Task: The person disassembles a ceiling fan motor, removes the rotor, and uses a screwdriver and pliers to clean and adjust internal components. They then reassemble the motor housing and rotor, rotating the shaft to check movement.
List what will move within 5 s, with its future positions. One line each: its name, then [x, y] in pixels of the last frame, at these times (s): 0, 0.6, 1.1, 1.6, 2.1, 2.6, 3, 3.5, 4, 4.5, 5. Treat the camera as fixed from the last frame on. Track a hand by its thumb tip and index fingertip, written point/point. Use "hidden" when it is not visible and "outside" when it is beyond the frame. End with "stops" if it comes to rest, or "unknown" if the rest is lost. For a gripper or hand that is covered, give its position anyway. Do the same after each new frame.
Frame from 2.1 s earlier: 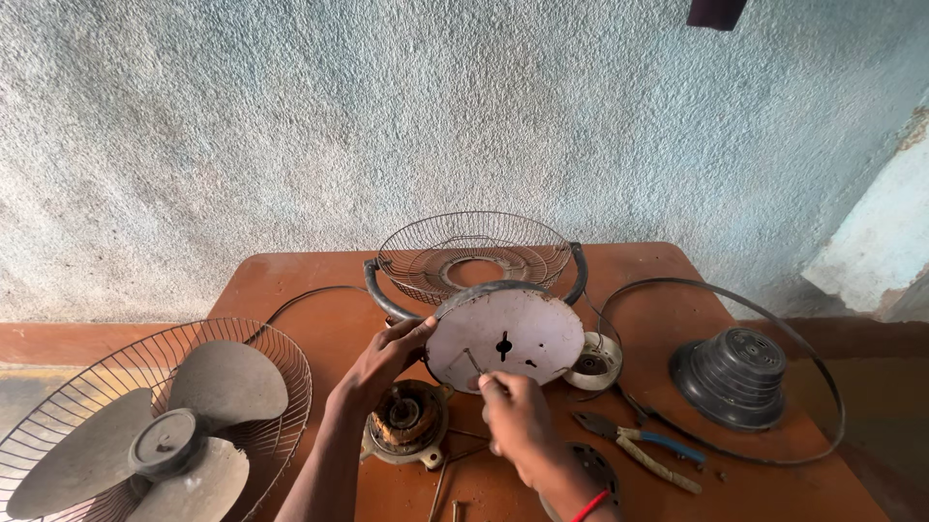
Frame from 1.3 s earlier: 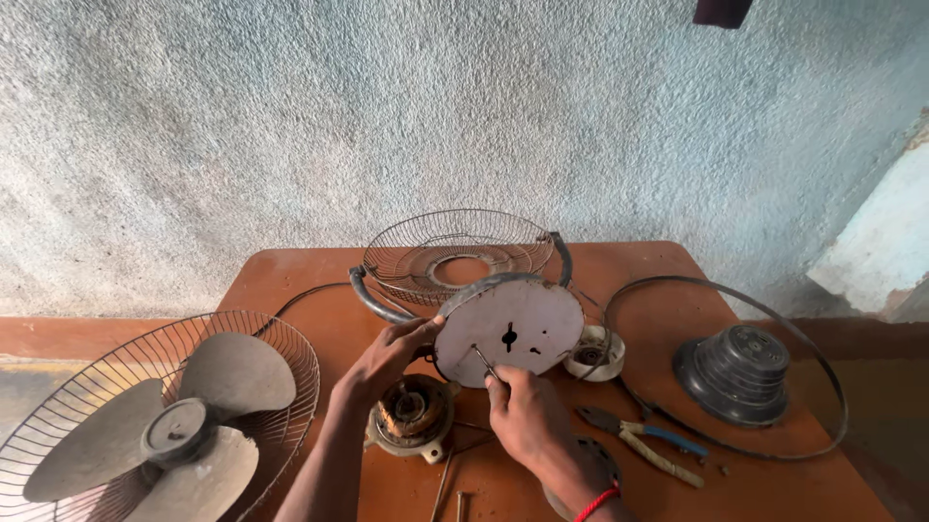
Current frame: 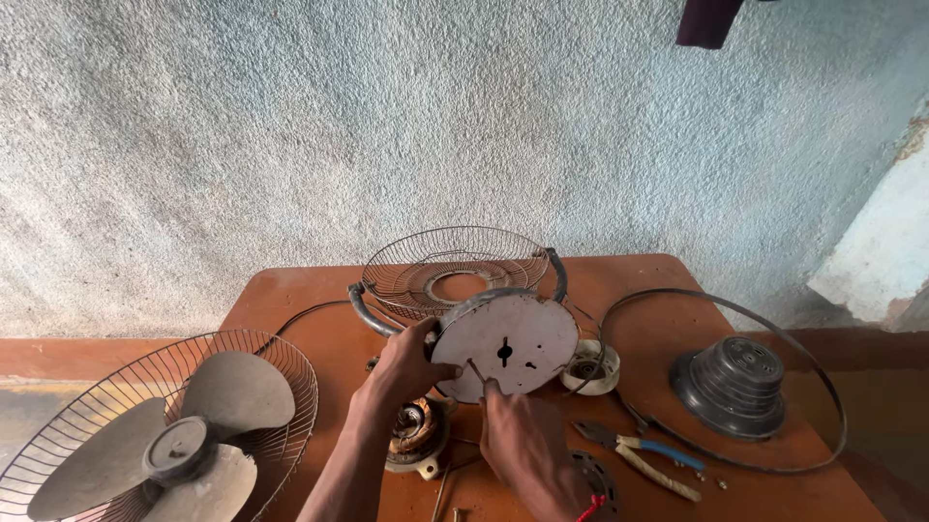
purple-handled screwdriver: [485, 383] [490, 388] [480, 378] [485, 391] [500, 391] [496, 391] [495, 390] [499, 389] [531, 387] [607, 378] [652, 368]
left hand: [456, 374]/[439, 323] [457, 373]/[436, 318] [458, 375]/[436, 325] [454, 375]/[430, 323] [460, 373]/[436, 323] [458, 368]/[435, 322] [457, 367]/[434, 323] [454, 368]/[412, 319] [458, 364]/[422, 342] [458, 350]/[424, 321] [451, 357]/[428, 321]
right hand: [481, 409]/[490, 411] [498, 382]/[482, 394] [502, 405]/[503, 411] [479, 386]/[477, 405] [490, 397]/[498, 400] [494, 393]/[494, 404] [502, 387]/[498, 411] [507, 385]/[505, 412] [522, 385]/[525, 403] [602, 384]/[604, 378] [661, 385]/[652, 365]

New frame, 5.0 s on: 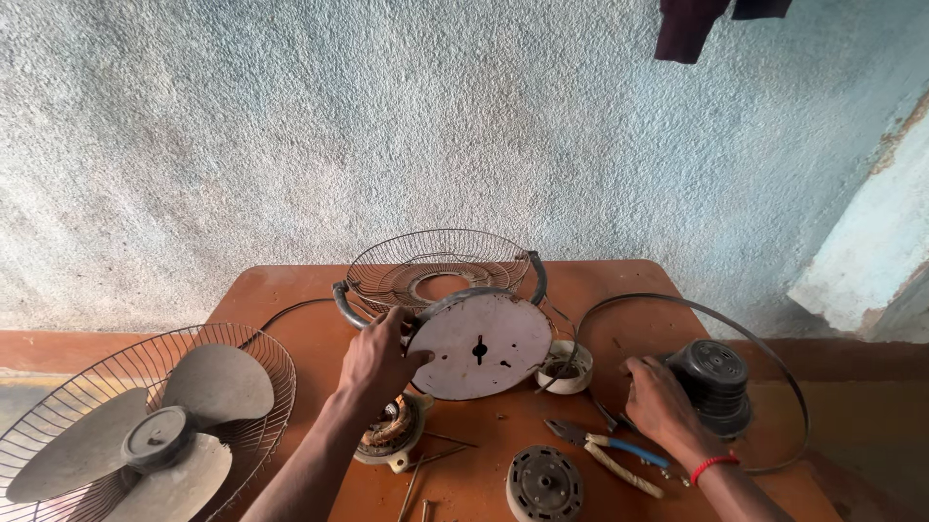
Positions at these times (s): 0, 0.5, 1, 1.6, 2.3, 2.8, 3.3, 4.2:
left hand: [431, 356]/[410, 321] [431, 366]/[409, 325] [415, 433]/[358, 373] [395, 483]/[330, 416] [390, 493]/[344, 427] [384, 494]/[359, 446] [382, 498]/[370, 455] [386, 449]/[439, 426]
right hand: [637, 387]/[628, 368] [613, 379]/[614, 360] [552, 431]/[553, 421] [516, 514]/[535, 441] [533, 505]/[554, 440] [536, 506]/[564, 443] [539, 513]/[563, 478] [578, 437]/[525, 447]

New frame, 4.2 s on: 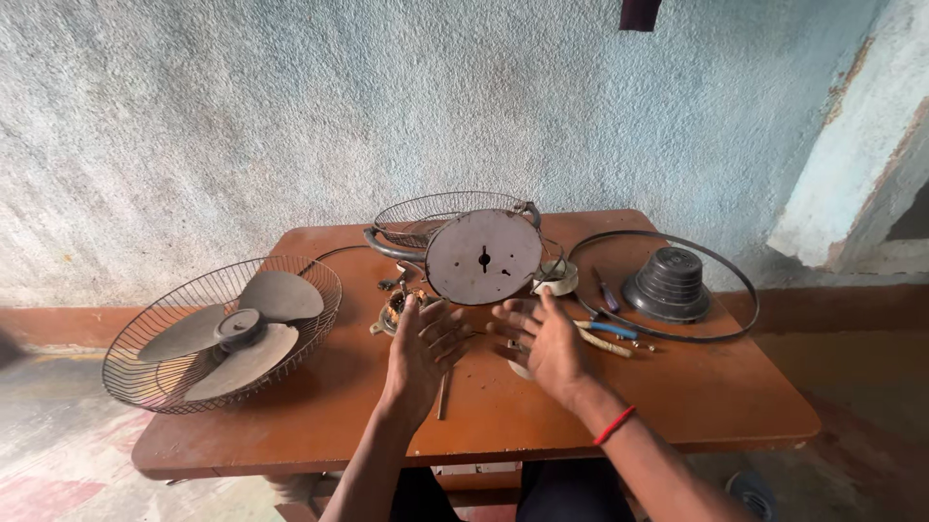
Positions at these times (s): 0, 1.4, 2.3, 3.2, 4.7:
motor stator with copper windings and shaft: [401, 310] [401, 310] [401, 310] [403, 313] [377, 318]
round vented metal motor cover: [523, 355] [523, 355] [524, 344] [481, 317] [479, 331]
left hand: [408, 302]/[446, 303] [288, 329]/[314, 328] [403, 337]/[371, 332] [416, 330]/[375, 322] [392, 345]/[354, 322]
right hand: [546, 290]/[509, 306] [705, 283]/[667, 293] [499, 376]/[524, 314] [462, 336]/[495, 291] [497, 318]/[479, 314]

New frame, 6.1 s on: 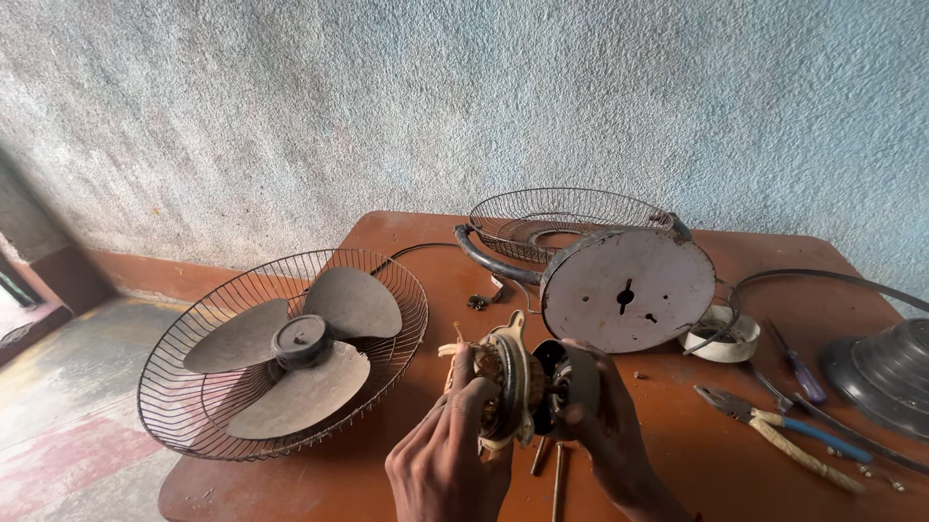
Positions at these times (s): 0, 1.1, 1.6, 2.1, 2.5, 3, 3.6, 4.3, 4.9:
motor stator with copper windings and shaft: [504, 387] [470, 403] [460, 414] [454, 413] [447, 417] [454, 436] [464, 461] [465, 459] [450, 422]
round vented metal motor cover: [568, 389] [526, 398] [513, 398] [495, 376] [488, 382] [478, 412] [478, 412] [479, 411] [493, 409]
left hand: [504, 414]/[481, 386] [486, 432]/[454, 395] [472, 442]/[471, 406] [463, 421]/[463, 399] [464, 423]/[432, 373] [441, 382]/[444, 352] [439, 393]/[438, 366] [434, 383]/[443, 388] [485, 425]/[450, 390]
right hand: [578, 399]/[567, 348] [503, 451]/[548, 343] [487, 446]/[516, 352] [476, 419]/[490, 332] [465, 427]/[481, 335] [454, 451]/[466, 367] [494, 422]/[489, 366] [477, 452]/[508, 383] [498, 452]/[525, 382]

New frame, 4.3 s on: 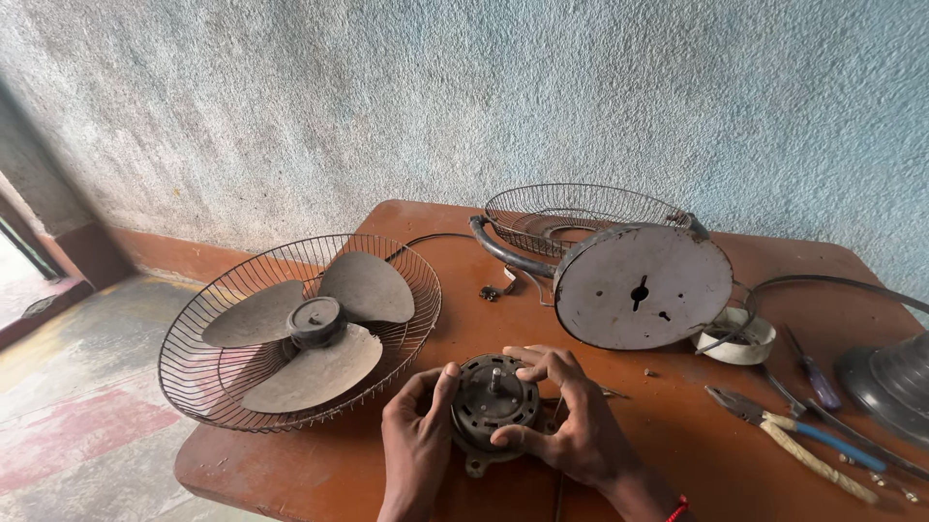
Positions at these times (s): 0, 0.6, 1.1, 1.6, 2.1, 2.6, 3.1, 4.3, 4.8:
motor stator with copper windings and shaft: [479, 451] [465, 414] [476, 403] [511, 387] [487, 391] [453, 388] [448, 384] [453, 395] [492, 401]
round vented metal motor cover: [493, 405] [508, 403] [524, 410] [552, 405] [535, 399] [499, 400] [490, 393] [492, 401] [535, 425]
left hand: [449, 374]/[458, 380] [500, 418]/[465, 382] [523, 440]/[474, 360] [562, 451]/[447, 348] [536, 441]/[512, 368] [472, 410]/[488, 399] [454, 398]/[484, 397] [503, 436]/[441, 369] [512, 442]/[461, 373]
right hand: [491, 444]/[524, 378] [511, 446]/[540, 378] [516, 466]/[533, 351] [519, 450]/[571, 353] [520, 459]/[572, 353] [505, 457]/[546, 359] [504, 451]/[533, 363] [508, 457]/[523, 359] [501, 466]/[523, 357]

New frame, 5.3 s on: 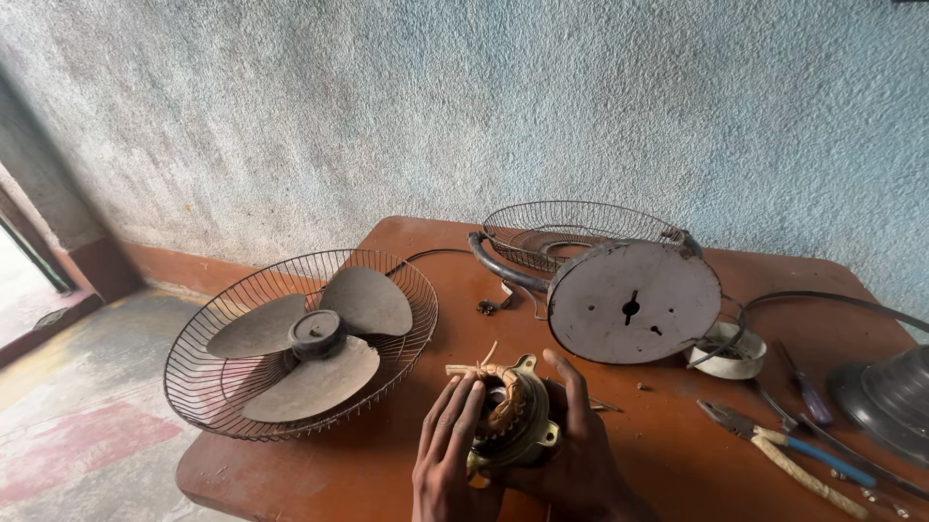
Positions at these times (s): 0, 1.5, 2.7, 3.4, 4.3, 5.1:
motor stator with copper windings and shaft: [502, 410] [496, 392] [487, 406] [489, 410] [491, 412] [492, 433]
round vented metal motor cover: [541, 442] [503, 439] hidden hidden hidden [487, 393]
left hand: [484, 445]/[473, 381] [451, 447]/[442, 389] [446, 399]/[449, 401] [462, 417]/[451, 397] [470, 422]/[455, 392] [477, 467]/[459, 374]
right hand: [489, 464]/[547, 354] [494, 451]/[523, 374] [497, 459]/[517, 378] [530, 405]/[538, 354] [508, 426]/[514, 390] [502, 459]/[515, 366]

